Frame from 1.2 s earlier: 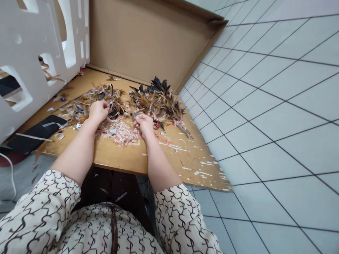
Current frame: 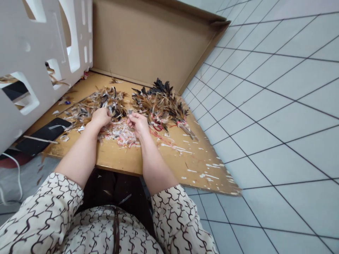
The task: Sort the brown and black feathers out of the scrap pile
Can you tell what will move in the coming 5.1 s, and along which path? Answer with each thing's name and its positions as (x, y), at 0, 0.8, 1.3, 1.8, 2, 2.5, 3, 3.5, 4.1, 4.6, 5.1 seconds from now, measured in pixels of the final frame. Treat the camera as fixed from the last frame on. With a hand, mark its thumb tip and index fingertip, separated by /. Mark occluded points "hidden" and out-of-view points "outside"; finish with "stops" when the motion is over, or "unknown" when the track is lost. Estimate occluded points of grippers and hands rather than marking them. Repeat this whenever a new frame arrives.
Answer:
left hand: (108, 118)/(110, 118) (113, 113)/(113, 113) (123, 116)/(121, 116) (127, 118)/(122, 116) (127, 118)/(122, 116) (123, 109)/(117, 109) (131, 117)/(124, 114) (131, 115)/(126, 114) (123, 109)/(119, 111) (114, 116)/(113, 115) (112, 109)/(111, 110)
right hand: (127, 113)/(129, 116) (126, 115)/(129, 118) (129, 113)/(129, 114) (124, 116)/(124, 117) (123, 117)/(123, 119) (130, 115)/(131, 119) (125, 117)/(126, 119) (124, 116)/(126, 119) (124, 117)/(124, 121) (129, 115)/(129, 117) (129, 115)/(128, 117)

